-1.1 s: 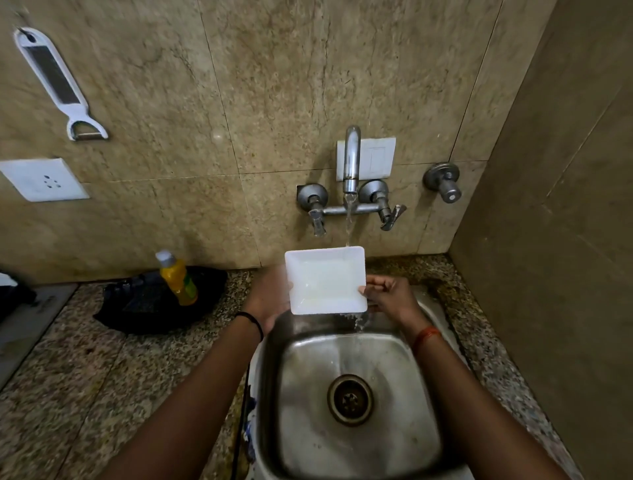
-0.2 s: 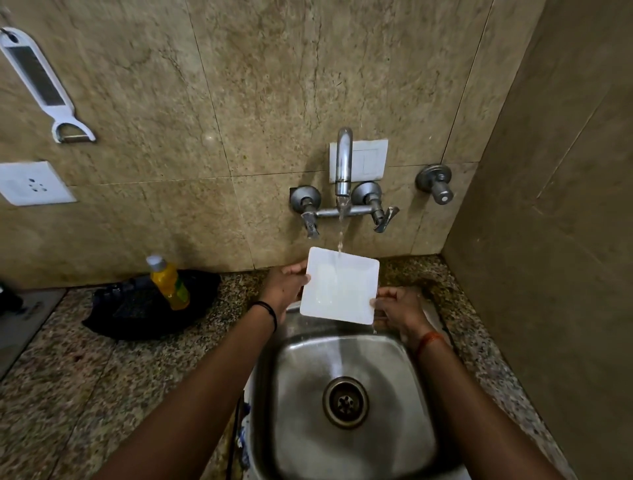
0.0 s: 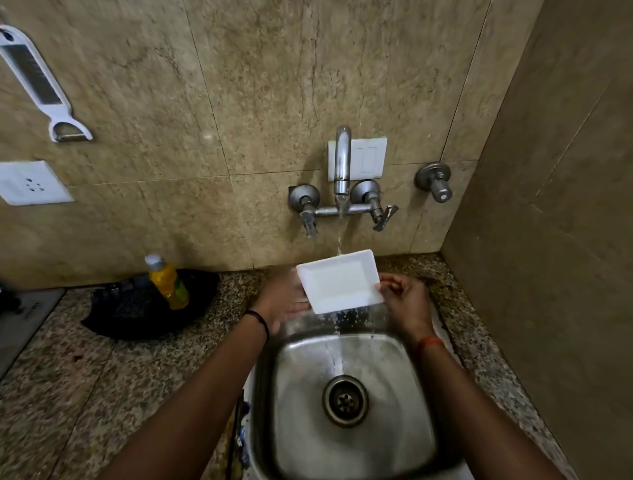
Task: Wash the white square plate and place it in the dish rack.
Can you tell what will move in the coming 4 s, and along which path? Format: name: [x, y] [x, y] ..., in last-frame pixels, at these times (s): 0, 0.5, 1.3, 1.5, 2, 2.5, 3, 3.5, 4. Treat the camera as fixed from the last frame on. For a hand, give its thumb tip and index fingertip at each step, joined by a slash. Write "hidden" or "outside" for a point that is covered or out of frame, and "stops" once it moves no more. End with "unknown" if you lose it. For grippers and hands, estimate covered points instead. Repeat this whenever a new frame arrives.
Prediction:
white square plate: [340, 282] [340, 278] [328, 291] [338, 282] [346, 271] [341, 287] [333, 296] [358, 261] [347, 281]
left hand: [297, 271]/[314, 285] [318, 276]/[324, 272] [335, 272]/[334, 272] [347, 266]/[335, 267] [351, 256]/[349, 253] [342, 275]/[342, 272] [343, 273]/[338, 264] [365, 280]/[369, 273] [318, 278]/[305, 268]
right hand: [378, 287]/[374, 278] [386, 296]/[375, 279] [344, 250]/[336, 243] [364, 244]/[365, 235] [379, 210]/[374, 225] [358, 249]/[354, 236] [336, 248]/[326, 241] [361, 263]/[350, 267] [353, 288]/[357, 283]

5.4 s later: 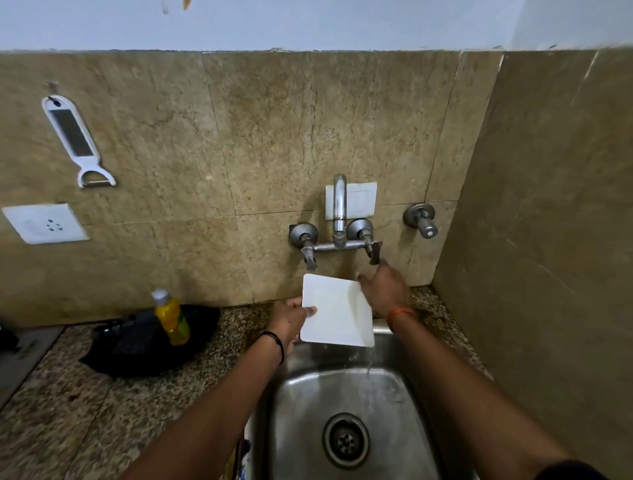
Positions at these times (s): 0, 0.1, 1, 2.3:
white square plate: [336, 311] [326, 312] [21, 363] outside
left hand: [314, 311]/[315, 303] [303, 312]/[305, 303] outside outside
right hand: [360, 270]/[373, 266] [347, 278]/[352, 294] [49, 342]/[61, 337] outside

